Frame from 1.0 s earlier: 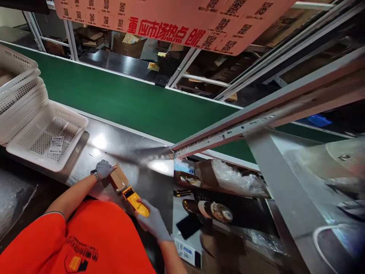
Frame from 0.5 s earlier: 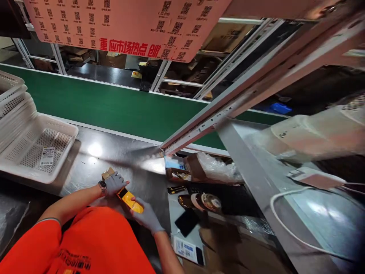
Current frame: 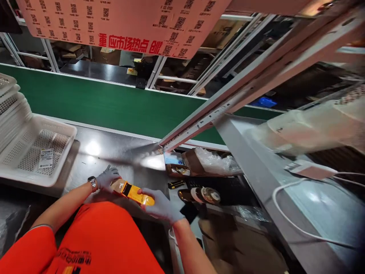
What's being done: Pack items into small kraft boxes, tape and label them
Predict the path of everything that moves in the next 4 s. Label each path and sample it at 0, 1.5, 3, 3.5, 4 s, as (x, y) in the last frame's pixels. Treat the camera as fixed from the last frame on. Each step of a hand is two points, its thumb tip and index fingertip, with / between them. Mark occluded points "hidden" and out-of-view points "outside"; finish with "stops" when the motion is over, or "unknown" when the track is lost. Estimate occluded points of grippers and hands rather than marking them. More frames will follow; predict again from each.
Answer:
small kraft box: (117, 185) (109, 180) (112, 173) (110, 176) (117, 167)
yellow tape dispenser: (136, 194) (124, 187) (146, 176) stops
white shipping label: (46, 158) (46, 158) (46, 158) (58, 152) (71, 146)
left hand: (117, 181)/(118, 181) (99, 184)/(106, 169) unknown
right hand: (145, 207)/(138, 197) (126, 191)/(123, 188) (110, 170)/(116, 165) (111, 181)/(110, 168) (120, 159)/(124, 162)

